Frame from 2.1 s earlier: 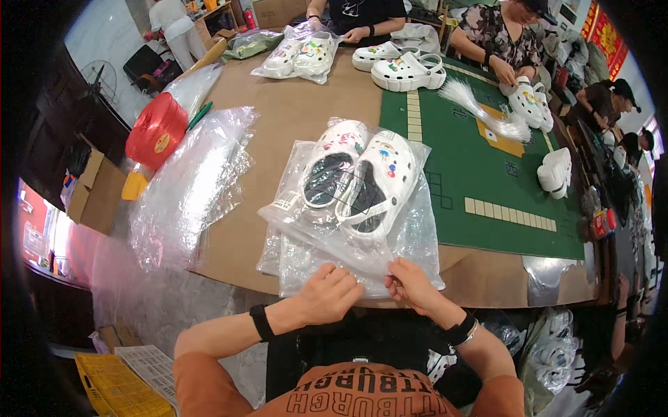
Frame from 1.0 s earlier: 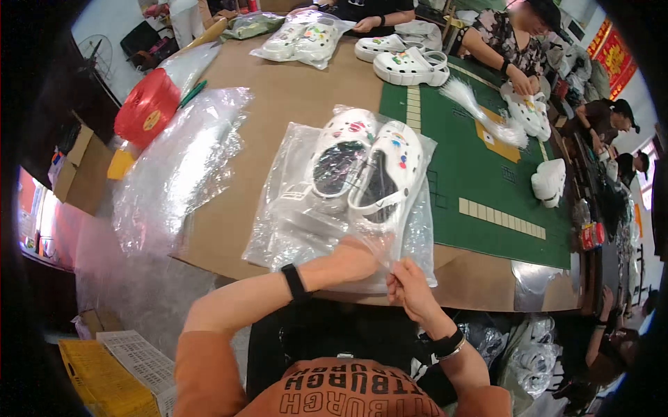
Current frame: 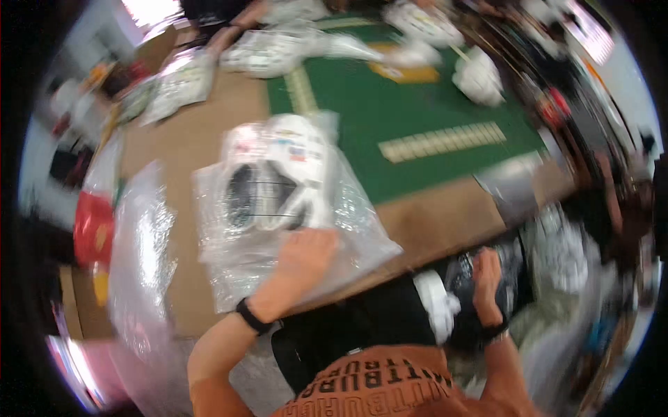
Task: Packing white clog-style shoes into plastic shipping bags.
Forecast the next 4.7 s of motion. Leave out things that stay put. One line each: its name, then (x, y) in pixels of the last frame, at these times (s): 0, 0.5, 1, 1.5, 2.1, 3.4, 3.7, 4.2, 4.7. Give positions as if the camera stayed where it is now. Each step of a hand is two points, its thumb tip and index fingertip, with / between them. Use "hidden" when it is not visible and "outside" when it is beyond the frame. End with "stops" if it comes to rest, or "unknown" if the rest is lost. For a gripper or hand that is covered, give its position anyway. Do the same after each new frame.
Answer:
pair of white clogs in a plastic bag: (271, 182) (298, 181) (289, 174) (283, 175) (282, 176) (281, 184) (279, 183) (281, 188) (276, 191)
white clog with charms: (436, 304) (434, 305) (454, 315) (523, 191) (445, 135) stops
left hand: (327, 251)/(333, 234) (315, 250)/(328, 231) (320, 251)/(333, 232) (323, 255)/(336, 235) (319, 267)/(334, 245) (304, 241)/(316, 218) (320, 255)/(329, 232) (328, 280)/(342, 280) (306, 261)/(312, 270)
right hand: (484, 251)/(478, 258) (426, 317)/(447, 291) (453, 317)/(466, 300) (520, 211)/(514, 197) (503, 104)/(511, 100) (444, 213)/(433, 200) (354, 233)/(347, 238) (341, 248)/(340, 252) (329, 263)/(329, 259)

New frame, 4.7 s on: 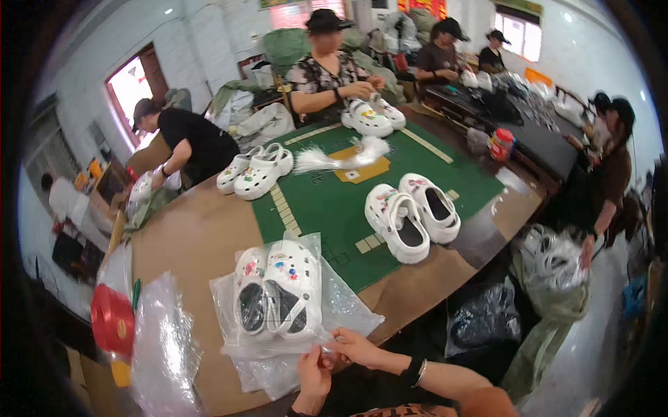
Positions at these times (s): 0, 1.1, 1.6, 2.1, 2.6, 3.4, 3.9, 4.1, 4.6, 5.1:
pair of white clogs in a plastic bag: (277, 295) (286, 308) (272, 305) (331, 306) (558, 220) (564, 271) (549, 252) (554, 257) (567, 271) (567, 271)
left hand: (310, 344)/(317, 350) (249, 354)/(239, 346) (233, 349)/(227, 340) (225, 337)/(223, 312) (329, 323)/(332, 311) (370, 341)/(369, 328) (327, 347)/(328, 333) (289, 336)/(287, 319) (279, 354)/(264, 330) (285, 347)/(266, 329)
right hand: (328, 341)/(329, 339) (346, 343)/(346, 352) (333, 313)/(328, 318) (448, 232)/(425, 254) (599, 202)/(592, 204) (557, 290)/(551, 290) (553, 234)/(549, 235) (517, 154)/(514, 152) (407, 123)/(407, 102) (349, 145)/(348, 139)

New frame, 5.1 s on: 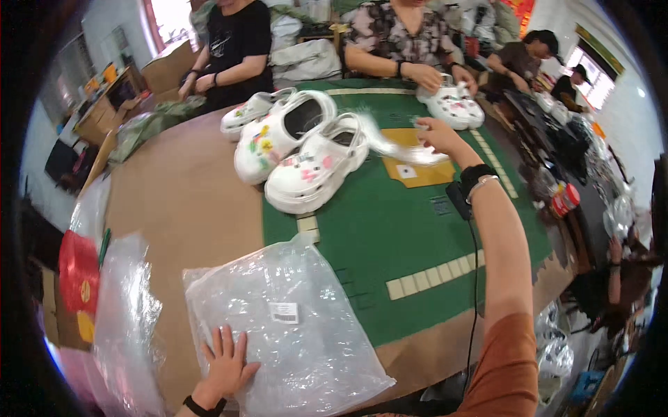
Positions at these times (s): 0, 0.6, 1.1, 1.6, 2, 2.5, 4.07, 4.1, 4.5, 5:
crumpled clear plastic bag: hidden hidden hidden hidden hidden (526, 230) (526, 230) (526, 230) (518, 231) (500, 212)
right hand: (417, 133)/(416, 122) (298, 154)/(307, 124) (418, 100)/(420, 88) (464, 118)/(472, 105) (465, 119)/(472, 105) (469, 117)/(474, 104) (533, 185)/(533, 174) (536, 193)/(538, 182) (512, 246)/(536, 231) (521, 212)/(518, 205)

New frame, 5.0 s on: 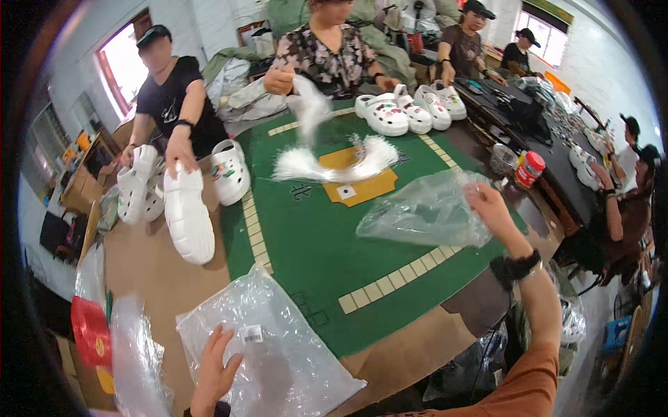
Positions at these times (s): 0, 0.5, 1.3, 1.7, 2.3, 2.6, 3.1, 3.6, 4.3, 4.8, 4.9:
crumpled clear plastic bag: (428, 211) (292, 288) (127, 268) stops
frosted white plastic bag: (310, 107) (310, 107) (204, 252) (205, 280) (296, 312) (306, 303) (292, 310) (285, 337) (285, 332) (298, 336) (303, 345)
left hand: (248, 364)/(229, 331) (290, 393)/(305, 372) (197, 274)/(188, 261) (149, 310)/(142, 296) (291, 379)/(277, 349) (268, 380)/(256, 356) (222, 380)/(213, 365) outside outside outside (256, 407)/(253, 396)
right hand: (467, 201)/(465, 194) (353, 309)/(338, 288) (354, 302)/(342, 284) (272, 333)/(247, 282) (334, 295)/(326, 290) (353, 278)/(340, 276) (335, 320)/(333, 308) (362, 337)/(362, 328) (322, 361)/(312, 316) (346, 353)/(324, 332) (355, 347)/(331, 331)

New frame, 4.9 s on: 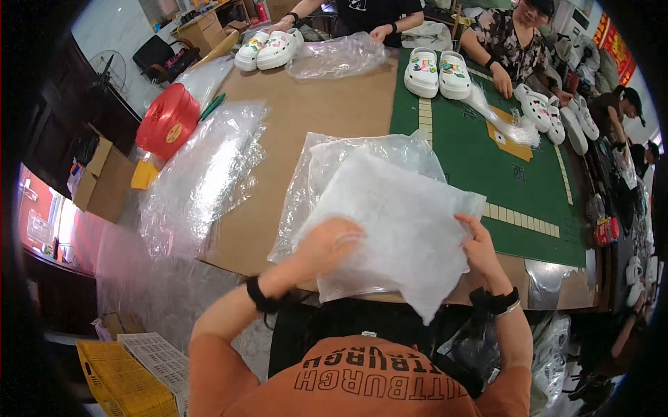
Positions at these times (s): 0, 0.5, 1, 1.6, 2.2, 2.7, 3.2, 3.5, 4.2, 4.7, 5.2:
frosted white plastic bag: (395, 229) (408, 247) (410, 241) (436, 257) (431, 217) (383, 220) (382, 221) (376, 214) (364, 284) (388, 170) (373, 226)
left hand: (354, 246)/(358, 234) (369, 199)/(357, 188) (320, 191)/(324, 179) (354, 242)/(361, 234) (336, 173)/(345, 161) (294, 102)/(307, 98) (335, 213)/(317, 177) (317, 200)/(309, 155) (327, 250)/(386, 236) (362, 242)/(381, 219) (397, 226)/(402, 204)
right hand: (462, 243)/(453, 218) (480, 239)/(479, 215) (488, 242)/(479, 236) (515, 246)/(505, 243) (521, 237)/(514, 240) (493, 284)/(492, 287) (424, 285)/(414, 278) (433, 288)/(427, 272) (430, 214)/(433, 213) (425, 221)/(420, 219) (420, 255)/(426, 220)

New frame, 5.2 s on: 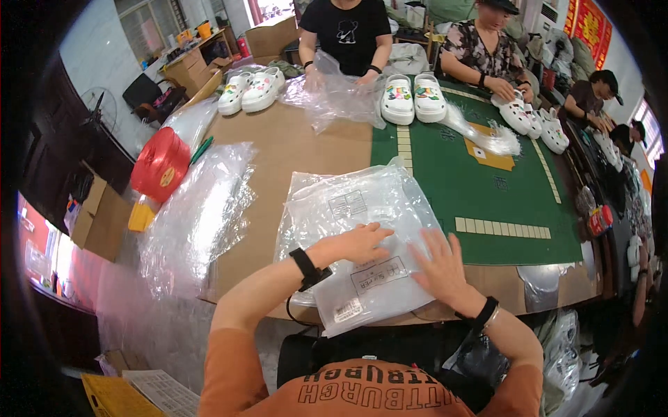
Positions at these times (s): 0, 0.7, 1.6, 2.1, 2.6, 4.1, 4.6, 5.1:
frosted white plastic bag: (365, 255) (372, 252) (334, 249) (334, 230) (368, 225) (370, 229) stops
left hand: (387, 252)/(392, 231) (348, 199)/(346, 189) (279, 226)/(264, 203) (291, 220)/(290, 200) (316, 220)/(313, 199) (378, 277)/(382, 268) (392, 287)/(385, 282) (381, 288)/(381, 283)
right hand: (413, 278)/(415, 244) (435, 285)/(445, 255) (389, 292)/(397, 261) (386, 276)/(393, 235) (410, 281)/(412, 253) (413, 271)/(414, 266) (434, 272)/(433, 262) (533, 187)/(546, 177)

